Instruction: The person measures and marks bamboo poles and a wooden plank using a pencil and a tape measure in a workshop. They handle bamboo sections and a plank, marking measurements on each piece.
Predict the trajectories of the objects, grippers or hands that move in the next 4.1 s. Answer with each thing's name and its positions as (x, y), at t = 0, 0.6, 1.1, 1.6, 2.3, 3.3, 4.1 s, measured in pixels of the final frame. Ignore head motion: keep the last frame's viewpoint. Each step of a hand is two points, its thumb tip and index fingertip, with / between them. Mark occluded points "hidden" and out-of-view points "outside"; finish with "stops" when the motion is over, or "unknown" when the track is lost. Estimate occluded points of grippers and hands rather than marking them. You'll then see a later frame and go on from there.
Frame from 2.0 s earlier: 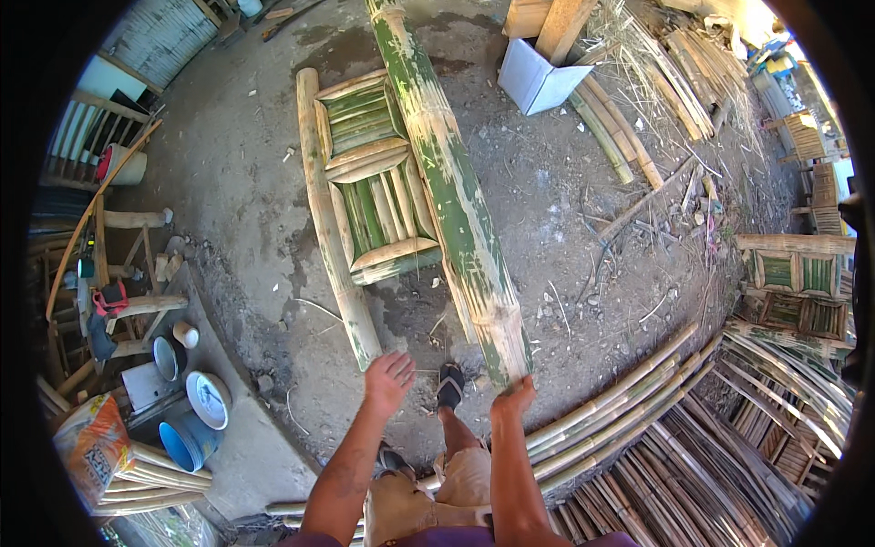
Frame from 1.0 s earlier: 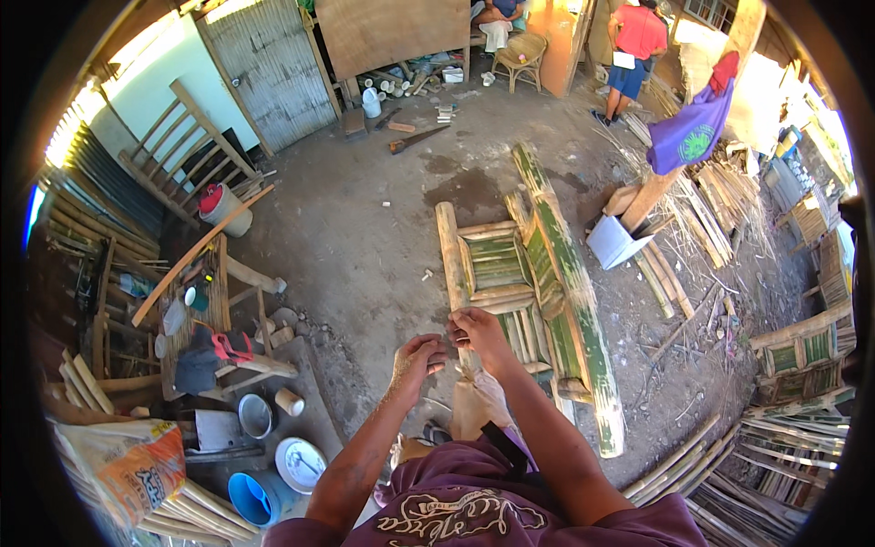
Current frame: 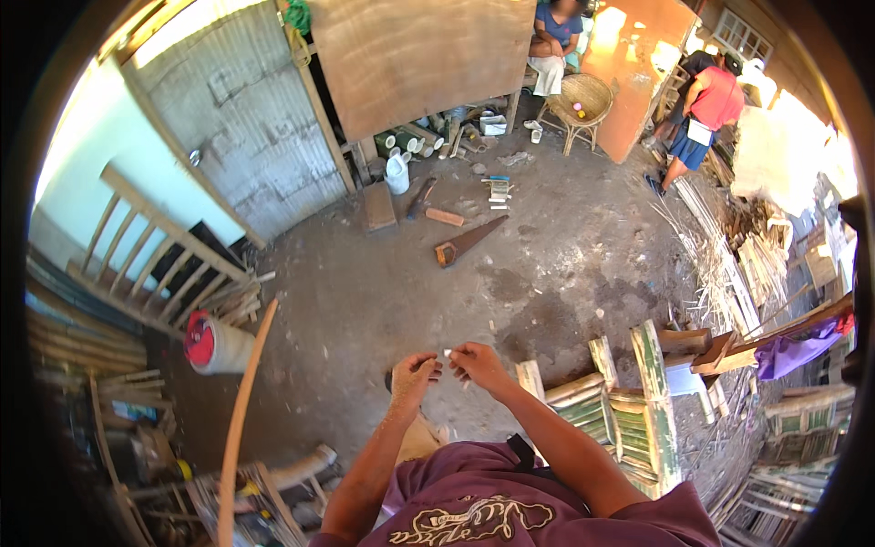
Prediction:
hand saw with wooden handle: (468, 241) (468, 241) (471, 240) (474, 230) (394, 387) (345, 527) (361, 543)
black and yellow tape measure: hidden hidden hidden hidden hidden (279, 518) outside
left hand: (430, 360)/(435, 356) (426, 224)/(428, 228) (438, 248)/(439, 250) (440, 235)/(436, 240) (382, 377)/(388, 373) (330, 544)/(331, 531) outside
right hand: (452, 353)/(451, 357) (443, 240)/(443, 242) (433, 266)/(439, 265) (436, 252)/(443, 250) (352, 371)/(356, 380) (288, 515)/(271, 513) outside

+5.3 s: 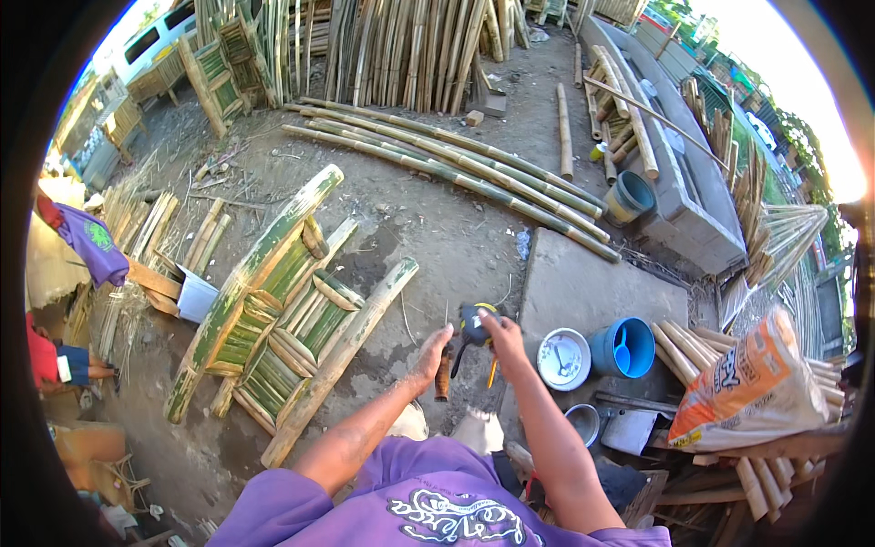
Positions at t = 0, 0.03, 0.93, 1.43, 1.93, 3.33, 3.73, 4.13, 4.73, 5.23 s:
hand saw with wooden handle: (444, 353) (441, 343) (426, 222) stops
black and yellow tape measure: (476, 323) (479, 312) (448, 216) (418, 234) (375, 275) (370, 319) (368, 328) (381, 288) (420, 260) (423, 256)
yellow pencil: (492, 371) (494, 359) (462, 225) hidden hidden (364, 301) (364, 301) (364, 301) (393, 234) (391, 238)
left hand: (450, 335)/(460, 337) (444, 322)/(454, 327) (431, 219)/(426, 216) (411, 241)/(419, 242) (366, 283)/(368, 284) (321, 380)/(324, 379) (320, 387)/(322, 385) (343, 339)/(346, 337) (405, 267)/(408, 265) (408, 264)/(410, 263)
right hand: (480, 319)/(480, 332) (484, 303)/(484, 318) (445, 211)/(457, 215) (420, 241)/(421, 227) (376, 284)/(365, 275) (367, 329)/(362, 324) (365, 336)/(361, 331) (385, 294)/(379, 288) (388, 239)/(385, 242) (395, 257)/(393, 257)

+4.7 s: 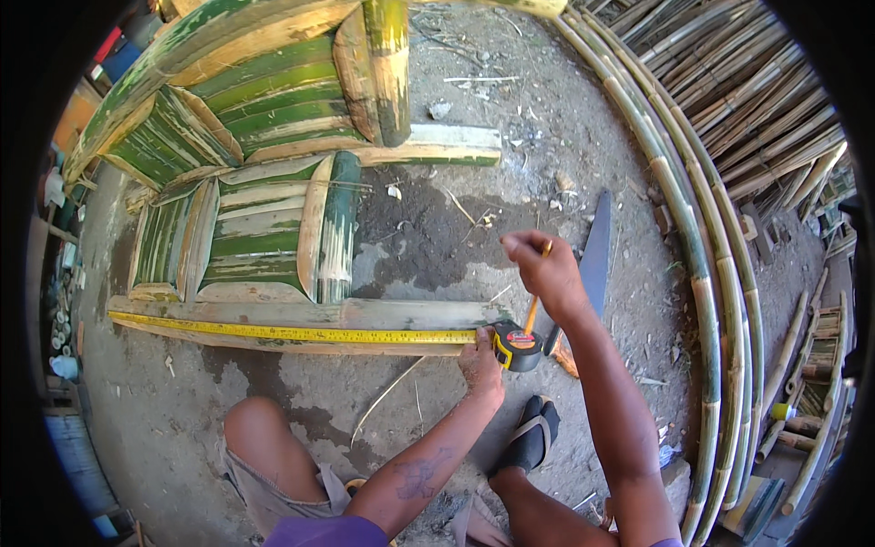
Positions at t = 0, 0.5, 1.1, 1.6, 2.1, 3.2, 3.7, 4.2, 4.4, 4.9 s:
black and yellow tape measure: (517, 349) (530, 347) (530, 353) (530, 356) (522, 352) (446, 223) (449, 203) (467, 198) (478, 180) (497, 165)
yellow pencil: (537, 290) (515, 277) (502, 287) (505, 288) (492, 337) (431, 123) (427, 111) (453, 110) (459, 100) (465, 77)
left hand: (479, 329)/(489, 327) (492, 330)/(497, 328) (492, 330)/(498, 330) (490, 330)/(493, 327) (490, 329)/(497, 330) (379, 218)/(399, 218) (386, 192)/(406, 193) (417, 187)/(435, 185) (444, 173)/(457, 169) (462, 156)/(472, 160)
right hand: (507, 253)/(499, 249) (481, 296)/(478, 292) (471, 323)/(474, 318) (469, 319)/(473, 314) (508, 330)/(508, 328) (425, 199)/(424, 211) (434, 176)/(435, 189) (455, 167)/(459, 181) (462, 147)/(467, 157) (449, 128)/(448, 134)

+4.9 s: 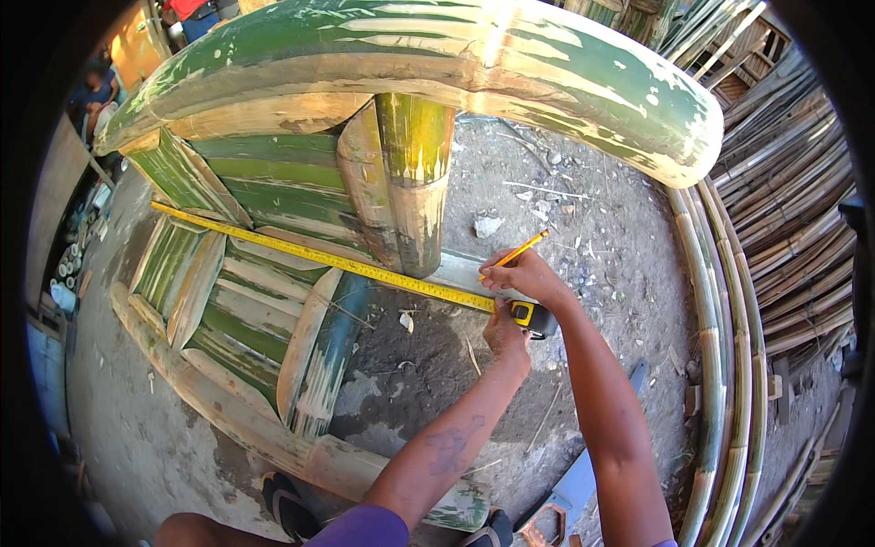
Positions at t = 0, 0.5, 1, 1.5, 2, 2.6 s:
black and yellow tape measure: (532, 317) (538, 324) (536, 325) (535, 344) (531, 361) (435, 366)
yellow pencil: (515, 253) (520, 272) (518, 272) (516, 277) (549, 279) (456, 370)
left hand: (496, 298)/(507, 300) (502, 296)/(517, 304) (502, 297)/(516, 303) (502, 308)/(513, 312) (493, 327)/(512, 330) (389, 341)/(417, 334)
right hand: (487, 270)/(485, 273) (500, 292)/(494, 290) (500, 290)/(494, 286) (498, 295)/(492, 291) (513, 290)/(507, 285) (416, 364)/(417, 349)

